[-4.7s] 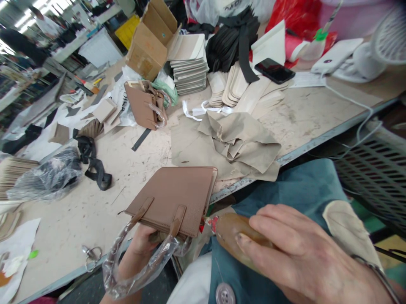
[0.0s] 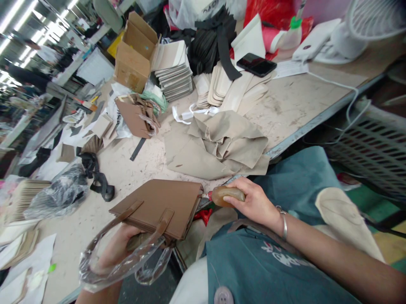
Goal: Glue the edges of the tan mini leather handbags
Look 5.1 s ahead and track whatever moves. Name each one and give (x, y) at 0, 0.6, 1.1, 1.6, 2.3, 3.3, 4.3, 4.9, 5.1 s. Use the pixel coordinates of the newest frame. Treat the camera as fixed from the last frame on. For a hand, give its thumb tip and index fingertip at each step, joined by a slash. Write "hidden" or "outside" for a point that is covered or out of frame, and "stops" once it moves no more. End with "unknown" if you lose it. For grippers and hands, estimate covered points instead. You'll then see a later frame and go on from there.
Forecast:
tan mini leather handbag: hidden (171, 187) (164, 198) (164, 194) (165, 192) (165, 190) (170, 182) stops
amber glue bottle with red nozzle: (226, 196) (223, 197) (219, 203) (214, 212) (217, 209) (221, 206) (222, 197) (221, 194) (221, 185)
right hand: (225, 199)/(227, 190) (229, 204)/(225, 198) (225, 209)/(222, 204) (221, 218)/(217, 212) (231, 215)/(220, 212) (230, 210)/(223, 205) (231, 201)/(223, 198) (232, 199)/(223, 199) (232, 192)/(222, 191)

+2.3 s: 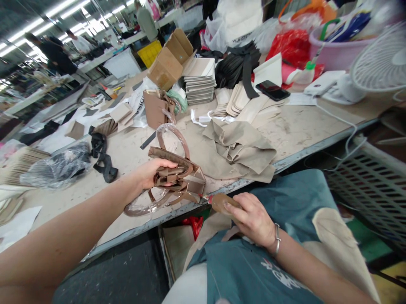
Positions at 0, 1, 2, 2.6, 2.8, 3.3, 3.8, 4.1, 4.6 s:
tan mini leather handbag: (178, 177) (178, 175) (183, 170) (184, 170) (184, 172) stops
amber glue bottle with red nozzle: (223, 203) (226, 202) (229, 193) (230, 189) (231, 180) (230, 187) (234, 183) (232, 185) (240, 170)
left hand: (177, 167)/(180, 169) (178, 164)/(180, 165) (183, 156)/(185, 159) (186, 153)/(187, 156) stops
right hand: (235, 211)/(226, 206) (233, 207)/(229, 200) (237, 198)/(230, 194) (239, 196)/(231, 193) (241, 188)/(232, 185) (240, 192)/(233, 187) (241, 188)/(238, 183) (238, 190)/(236, 183) (244, 176)/(245, 169)

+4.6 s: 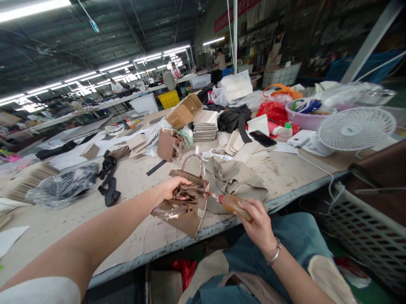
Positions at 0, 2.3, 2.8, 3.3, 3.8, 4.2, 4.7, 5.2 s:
amber glue bottle with red nozzle: (235, 206) hidden (238, 199) (235, 203) (232, 196) (233, 206) (235, 197) (235, 197)

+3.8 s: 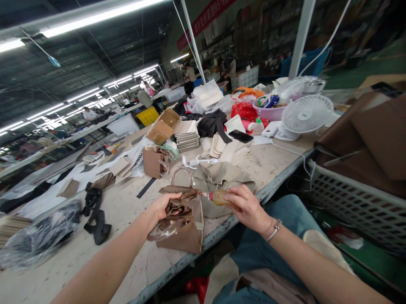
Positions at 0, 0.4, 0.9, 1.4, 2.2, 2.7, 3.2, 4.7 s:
amber glue bottle with red nozzle: (223, 198) (225, 207) (225, 198) (225, 198) (228, 198) (228, 212) (228, 211) (229, 222)
right hand: (231, 204)/(225, 198) (232, 212)/(225, 207) (231, 202)/(227, 196) (230, 203)/(227, 196) (231, 200)/(230, 192) (232, 215)/(230, 207) (231, 213)/(229, 205) (229, 221)/(229, 214)

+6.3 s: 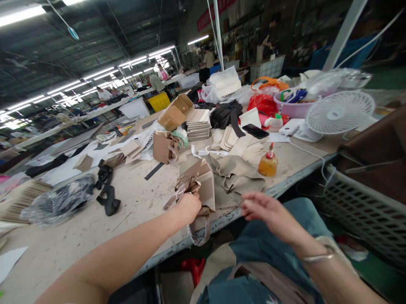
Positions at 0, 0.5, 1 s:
tan mini leather handbag: (196, 191) (211, 186) hidden
left hand: (193, 211)/(194, 210) (208, 217)/(214, 210) (208, 236)/(208, 236)
right hand: (249, 199)/(245, 196) (215, 199)/(206, 208) unknown

